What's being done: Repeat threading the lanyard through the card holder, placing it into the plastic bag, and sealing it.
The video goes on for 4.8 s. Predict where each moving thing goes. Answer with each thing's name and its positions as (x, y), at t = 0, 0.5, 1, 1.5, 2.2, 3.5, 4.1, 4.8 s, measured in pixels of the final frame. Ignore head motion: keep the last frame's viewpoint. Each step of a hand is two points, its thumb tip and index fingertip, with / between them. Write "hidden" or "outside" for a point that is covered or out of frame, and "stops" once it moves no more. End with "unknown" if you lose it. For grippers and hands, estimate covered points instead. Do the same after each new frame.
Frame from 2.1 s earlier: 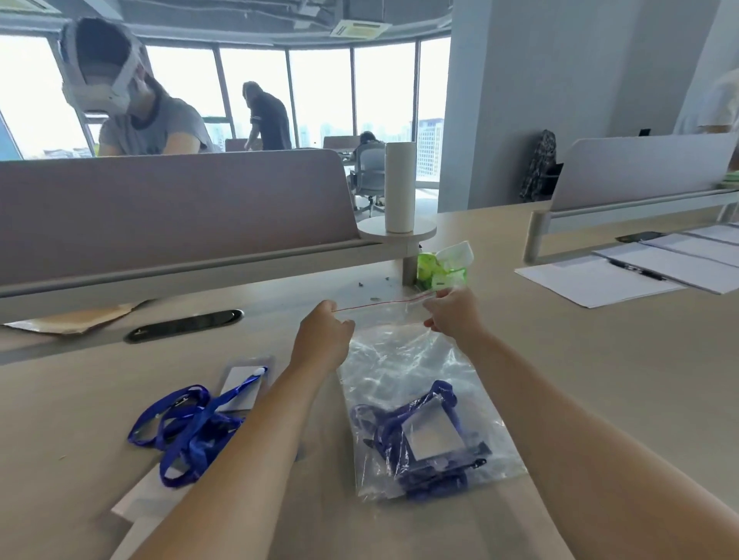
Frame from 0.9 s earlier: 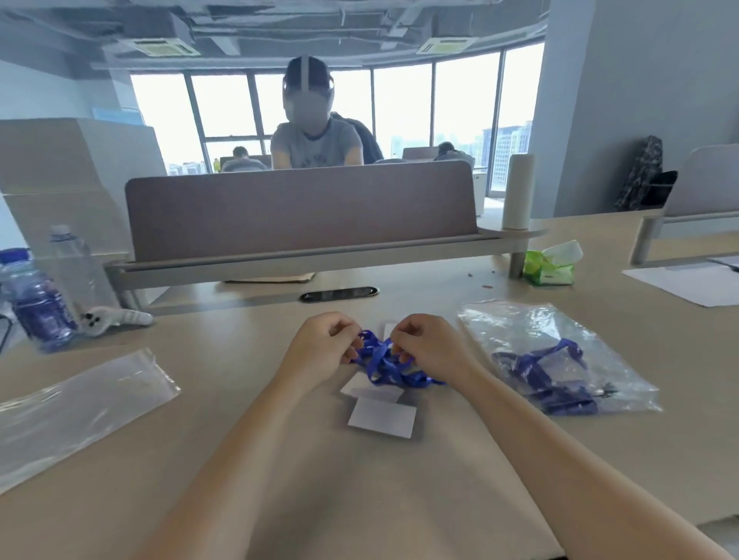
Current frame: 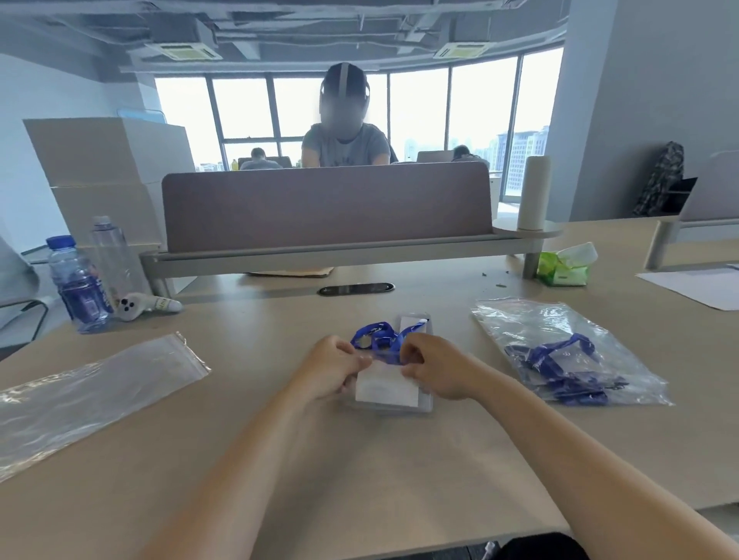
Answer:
clear card holder with white card: (389, 387) (360, 299) (369, 297) (332, 287) (265, 303) (224, 285) (286, 354) (242, 305)
blue lanyard: (385, 341) (405, 347) (404, 356) (397, 325) (317, 329) (279, 316) (326, 328) (269, 319)
left hand: (368, 357)/(357, 359) (337, 281)/(339, 291) (348, 284)/(352, 288) (313, 287)/(314, 275) (256, 296)/(267, 289) (199, 278)/(200, 278) (273, 319)/(271, 327) (223, 290)/(228, 299)
right hand: (404, 369)/(407, 365) (416, 301)/(420, 313) (401, 327)/(417, 332) (383, 292)/(385, 297) (279, 282)/(277, 292) (275, 315)/(267, 324) (299, 307)/(294, 307) (264, 311)/(257, 312)

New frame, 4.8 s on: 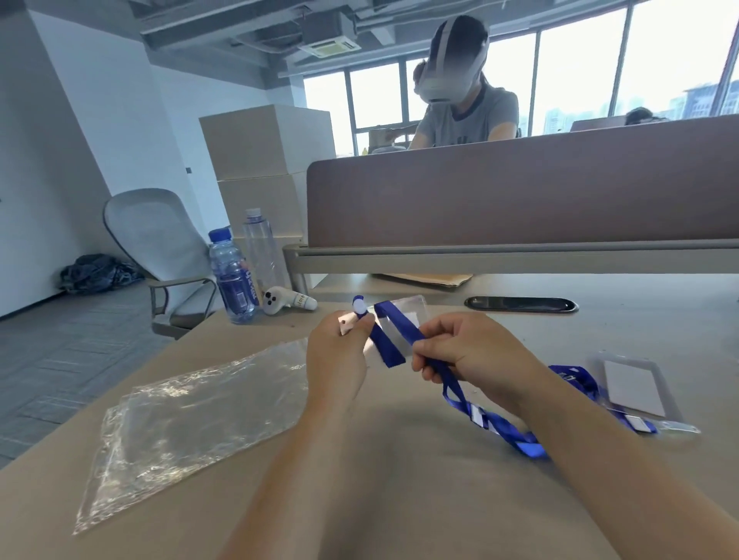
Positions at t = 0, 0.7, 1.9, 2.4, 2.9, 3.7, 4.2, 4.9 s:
clear card holder with white card: (390, 329) (386, 314) (445, 412) (432, 389) (437, 385) (428, 387) (439, 389) (388, 362)
blue lanyard: (421, 350) (402, 332) (427, 398) (415, 384) (422, 381) (415, 378) (423, 379) (374, 358)
left hand: (370, 308)/(375, 320) (354, 309)/(357, 306) (431, 358)/(422, 367) (409, 339)/(405, 353) (415, 337)/(416, 348) (411, 336)/(407, 347) (408, 341)/(409, 337) (312, 343)/(320, 351)
right hand: (421, 345)/(412, 345) (424, 366)/(417, 383) (455, 358)/(446, 356) (447, 328)/(427, 340) (424, 348)/(431, 333) (416, 346)/(397, 303) (425, 345)/(422, 335) (383, 327)/(378, 319)

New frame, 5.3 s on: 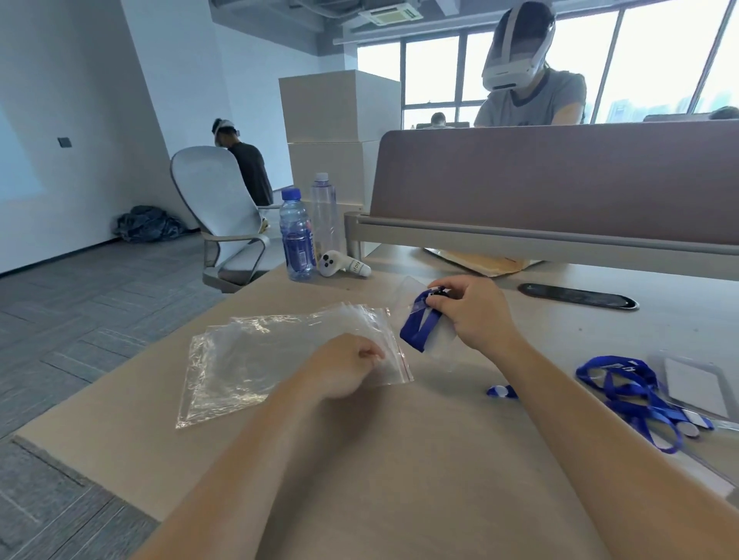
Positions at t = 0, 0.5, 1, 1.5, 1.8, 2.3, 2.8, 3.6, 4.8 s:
clear card holder with white card: (427, 323) (458, 327) (456, 325) (472, 308) (479, 320) (481, 324) (468, 339) (468, 340) (436, 332)
blue lanyard: (420, 321) (448, 322) (448, 319) (462, 303) (467, 313) (469, 317) (453, 331) (452, 332) (427, 329)
clear zip bag with red seal line: (289, 358) (318, 363) (326, 362) (361, 350) (359, 344) (373, 345) (378, 341) (398, 337) (390, 328)
left hand: (373, 358)/(385, 361) (419, 362)/(428, 352) (409, 347)/(407, 357) (425, 333)/(424, 325) (412, 322)/(414, 318) (434, 331)/(432, 335) (430, 317)/(429, 321) (430, 312)/(432, 318) (410, 289)/(409, 304)
right hand: (432, 294)/(427, 289) (460, 295)/(457, 289) (460, 293)/(457, 285) (476, 275)/(471, 261) (471, 283)/(467, 269) (475, 289)/(476, 281) (452, 303)/(454, 292) (451, 305)/(454, 295) (454, 309)/(436, 287)

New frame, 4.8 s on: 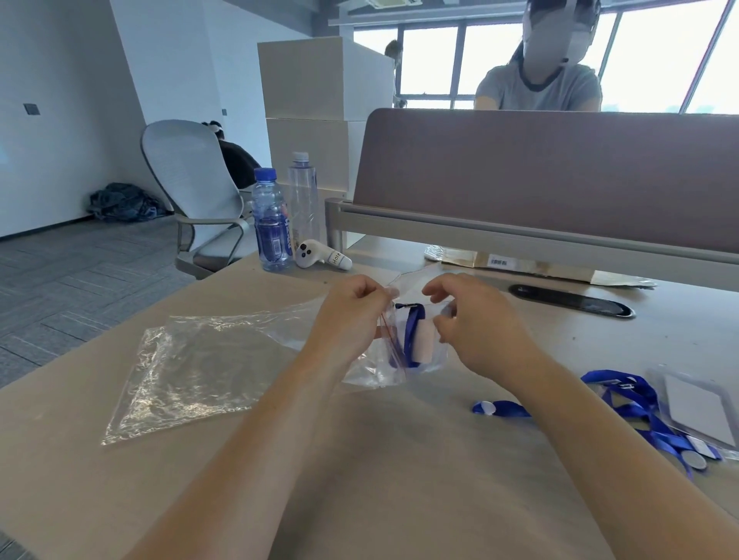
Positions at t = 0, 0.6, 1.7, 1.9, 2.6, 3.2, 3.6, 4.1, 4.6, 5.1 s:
clear card holder with white card: (418, 339) (406, 359) (429, 353) (409, 323) (416, 328) (425, 335) (426, 344) (425, 333) (428, 339) (462, 379)
blue lanyard: (408, 335) (387, 359) (419, 345) (404, 319) (417, 323) (427, 332) (425, 332) (423, 332) (428, 338) (441, 359)
clear zip bag with red seal line: (364, 335) (369, 339) (423, 329) (427, 311) (446, 317) (437, 324) (431, 330) (438, 324) (462, 330) (505, 356)
left hand: (391, 288)/(389, 305) (393, 289)/(392, 303) (382, 337)/(383, 344) (366, 287)/(373, 290) (397, 304)/(395, 306) (407, 305)/(410, 311) (417, 312)/(422, 319) (417, 297)/(416, 276) (423, 302)/(427, 309) (484, 304)/(479, 309)
right hand: (439, 313)/(420, 287) (421, 317)/(420, 283) (490, 283)/(474, 297) (490, 289)/(486, 308) (504, 314)/(503, 308) (452, 302)/(453, 308) (429, 307)/(428, 314) (455, 303)/(454, 310) (501, 310)/(498, 316) (525, 311)/(524, 315)

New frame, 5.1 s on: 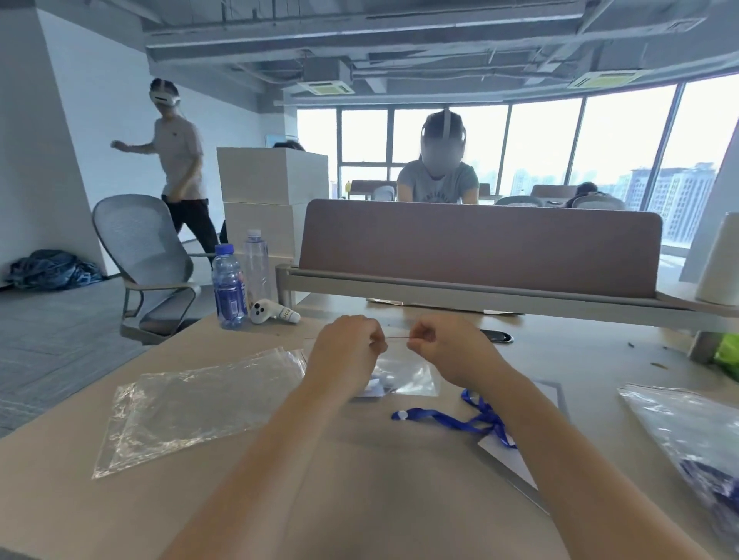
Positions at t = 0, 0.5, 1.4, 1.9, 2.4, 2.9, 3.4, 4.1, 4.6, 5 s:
clear card holder with white card: (372, 387) (371, 395) (436, 356) outside outside outside outside stops
blue lanyard: (359, 376) (368, 393) (435, 362) outside outside outside outside stops
clear zip bag with red seal line: (395, 367) (391, 374) (462, 297) outside outside outside outside stops
left hand: (383, 337)/(382, 340) (368, 332)/(360, 335) (382, 212)/(389, 218) (612, 207)/(609, 219) outside (660, 346)/(667, 349) (684, 368)/(655, 349) (530, 354)/(537, 365) (490, 399)/(496, 410) (487, 398)/(495, 409)
right hand: (408, 339)/(409, 341) (433, 329)/(434, 335) (513, 216)/(518, 218) outside outside outside outside (567, 380)/(562, 384) (505, 463)/(550, 460) (511, 477)/(548, 457)

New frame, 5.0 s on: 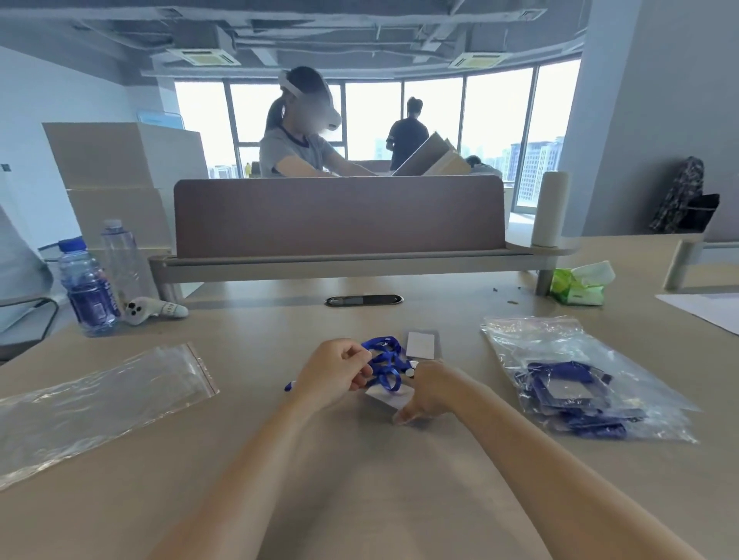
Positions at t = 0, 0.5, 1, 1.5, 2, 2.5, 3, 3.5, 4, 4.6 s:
clear card holder with white card: (395, 398) (413, 385) (379, 322) (352, 316) (337, 306) (302, 304) (300, 324) (309, 333) (279, 315) (253, 292)
blue lanyard: (383, 372) (383, 372) (383, 372) (383, 372) (354, 378) (332, 356) (307, 356) (305, 368) (285, 363) (264, 347)
left hand: (363, 352)/(371, 360) (362, 339)/(368, 345) (366, 320)/(369, 320) (337, 311)/(327, 322) (320, 298)/(317, 309) (286, 295)/(297, 301) (284, 307)/(297, 318) (291, 311)/(300, 327) (255, 298)/(264, 305) (227, 285)/(228, 287)
right hand: (389, 415)/(422, 391) (436, 363)/(430, 360) (410, 306)/(400, 304) (403, 368)/(403, 360) (394, 344)/(399, 342) (322, 302)/(329, 304) (306, 299)/(310, 298) (301, 300)/(301, 302) (297, 287)/(311, 277) (253, 346)/(251, 354)

